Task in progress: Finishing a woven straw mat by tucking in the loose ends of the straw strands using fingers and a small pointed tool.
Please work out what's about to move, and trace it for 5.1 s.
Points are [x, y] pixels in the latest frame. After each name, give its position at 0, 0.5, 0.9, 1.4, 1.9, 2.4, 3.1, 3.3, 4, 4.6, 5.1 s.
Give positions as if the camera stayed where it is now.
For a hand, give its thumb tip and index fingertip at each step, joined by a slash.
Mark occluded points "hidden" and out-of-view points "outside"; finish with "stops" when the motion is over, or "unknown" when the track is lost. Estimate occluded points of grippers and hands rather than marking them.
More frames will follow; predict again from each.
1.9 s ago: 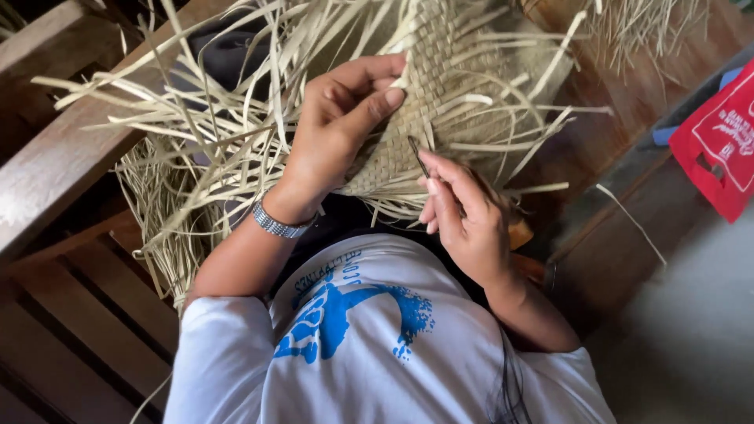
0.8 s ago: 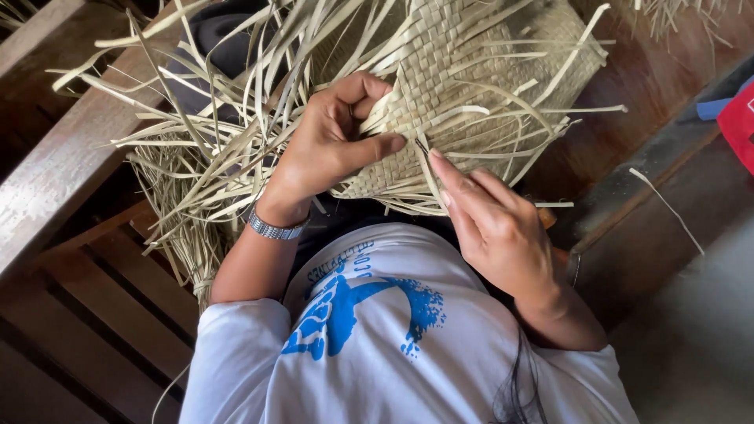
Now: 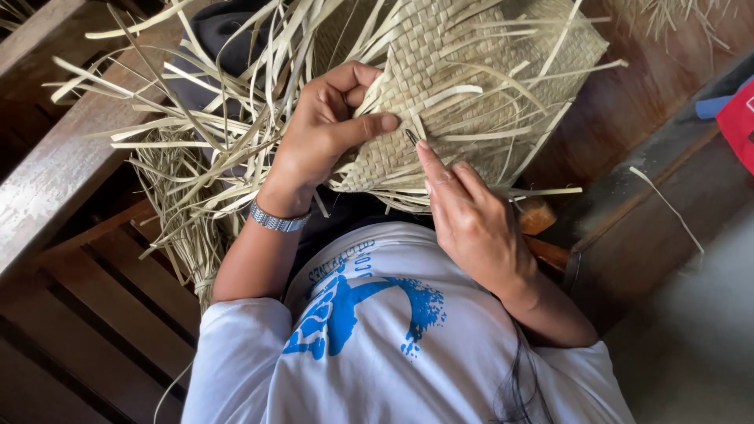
woven straw mat: [438, 85] [426, 89] [433, 100] [430, 91] [449, 82] [451, 84] [455, 87] [451, 85] [449, 88] [445, 60] [443, 54]
small pointed tool with black handle: [416, 143] [435, 141] [459, 125] [447, 139] [504, 147] [436, 148] [438, 151] [432, 151] [435, 150] [429, 141] [424, 143]
left hand: [398, 121]/[382, 95] [315, 197]/[305, 122] [342, 227]/[319, 183] [403, 148]/[405, 103] [436, 144]/[427, 107] [433, 150]/[422, 109] [431, 147]/[423, 118] [419, 132]/[416, 120] [413, 133]/[410, 126] [419, 130]/[406, 126] [425, 126]/[410, 120]
right hand: [430, 188]/[419, 146] [419, 165]/[430, 165] [439, 134]/[441, 128] [431, 163]/[435, 155] [469, 154]/[477, 121] [455, 181]/[435, 135] [468, 194]/[445, 143] [461, 191]/[437, 143] [459, 182]/[431, 148] [453, 174]/[423, 135] [445, 168]/[418, 140]

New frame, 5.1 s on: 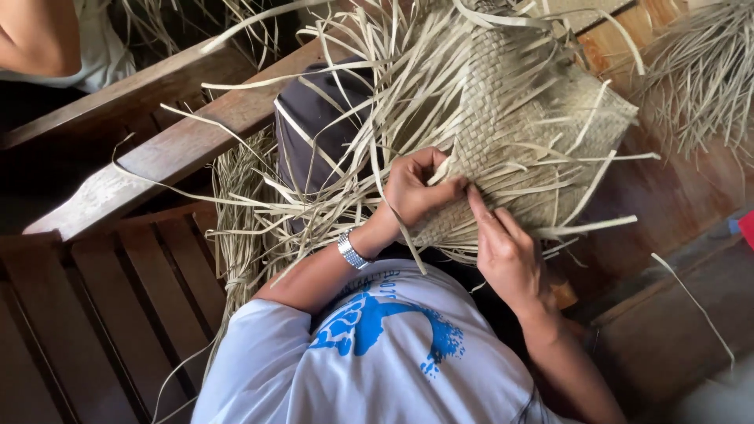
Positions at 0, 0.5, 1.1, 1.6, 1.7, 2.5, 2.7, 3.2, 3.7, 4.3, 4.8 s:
woven straw mat: [495, 127] [494, 135] [496, 144] [496, 143] [495, 142] [492, 141] [499, 128] [495, 136] [493, 148] stops
left hand: [471, 180]/[458, 173] [465, 176]/[454, 172] [462, 178]/[455, 179] [472, 196]/[464, 185] [473, 196]/[462, 183] [460, 186]/[450, 182] [474, 181]/[466, 180] [456, 171]/[451, 180] [447, 171]/[449, 179] [466, 197]/[456, 189] [461, 179]/[455, 185]

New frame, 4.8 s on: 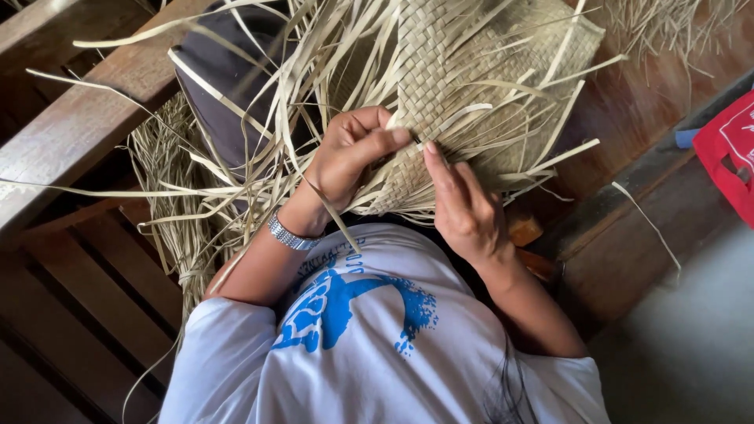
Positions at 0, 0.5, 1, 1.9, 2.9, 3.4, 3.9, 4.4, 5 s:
left hand: [412, 134]/[407, 140] [412, 133]/[409, 144] [417, 138]/[409, 148] [406, 130]/[401, 141] [405, 122]/[405, 137] [418, 145]/[410, 141] [424, 158]/[413, 149] [406, 149]/[404, 156] [429, 163]/[415, 150]
right hand: [442, 175]/[428, 147] [449, 186]/[427, 148] [442, 180]/[423, 145] [433, 172]/[418, 144] [446, 175]/[425, 134] [442, 176]/[423, 136] [448, 199]/[420, 158] [437, 180]/[408, 154] [439, 182]/[422, 147]

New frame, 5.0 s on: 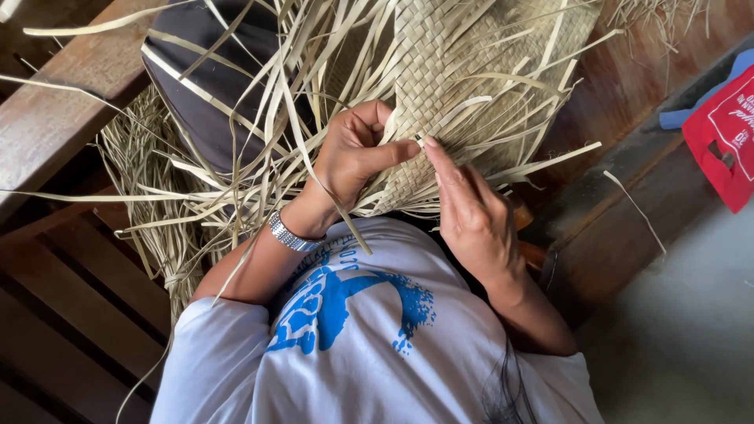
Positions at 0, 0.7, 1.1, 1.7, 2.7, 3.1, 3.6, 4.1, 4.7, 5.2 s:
woven straw mat: [443, 80] [443, 72] [440, 67] [442, 72] [442, 67] [436, 46] [434, 48] [434, 65] stops
small pointed tool with black handle: [421, 140] [431, 158] [432, 160] [429, 154] [427, 150] [432, 161] [418, 152] [419, 144] stops
left hand: [425, 149]/[410, 136] [419, 152]/[409, 142] [401, 128]/[403, 140] [413, 147]/[403, 143] [411, 148]/[399, 141] [402, 135]/[406, 134] [399, 111]/[399, 118] [392, 116]/[395, 125] [389, 119]/[391, 122] [394, 130]/[401, 130]
right hand: [437, 169]/[420, 133] [431, 166]/[427, 141] [436, 172]/[442, 164] [433, 171]/[430, 154] [434, 166]/[429, 153] [439, 172]/[435, 156] [432, 172]/[413, 148] [435, 171]/[416, 145] stops

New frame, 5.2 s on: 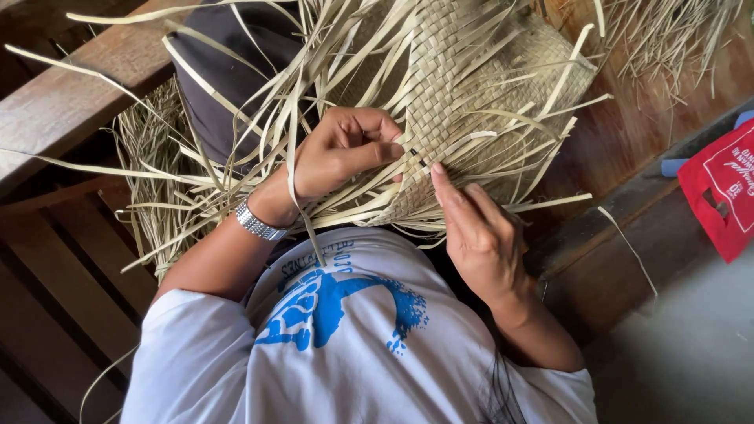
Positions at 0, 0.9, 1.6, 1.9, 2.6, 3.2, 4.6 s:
woven straw mat: [450, 99] [450, 103] [450, 105] [456, 101] [447, 87] [452, 113] [461, 115]
small pointed tool with black handle: [426, 167] [429, 171] [432, 173] [434, 182] [424, 183] [430, 179] [426, 236]
left hand: [405, 153]/[412, 154] [407, 159]/[413, 164] [413, 153]/[421, 157] [414, 170]/[418, 169] [346, 166]/[366, 157] [361, 218]/[386, 215] [444, 144]/[437, 131]
right hand: [442, 194]/[427, 166] [453, 203]/[436, 176] [437, 187]/[431, 172] [437, 192]/[443, 177] [421, 187]/[422, 164] [429, 179]/[425, 156] [453, 141]/[456, 154]

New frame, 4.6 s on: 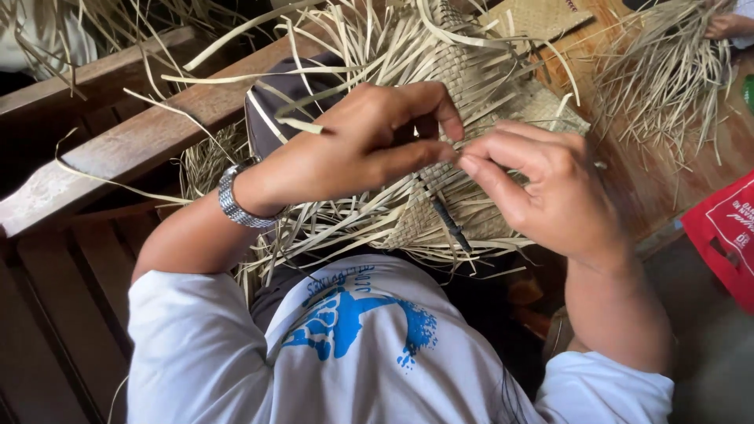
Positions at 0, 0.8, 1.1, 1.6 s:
woven straw mat: [469, 135] [453, 119] [457, 115] [460, 113]
left hand: [456, 153]/[451, 144] [479, 176]/[451, 160] [461, 152]/[453, 155] [476, 170]/[458, 178]
right hand: [463, 157]/[466, 168] [495, 175]/[496, 193] [493, 161]/[500, 179] [504, 169]/[466, 149]

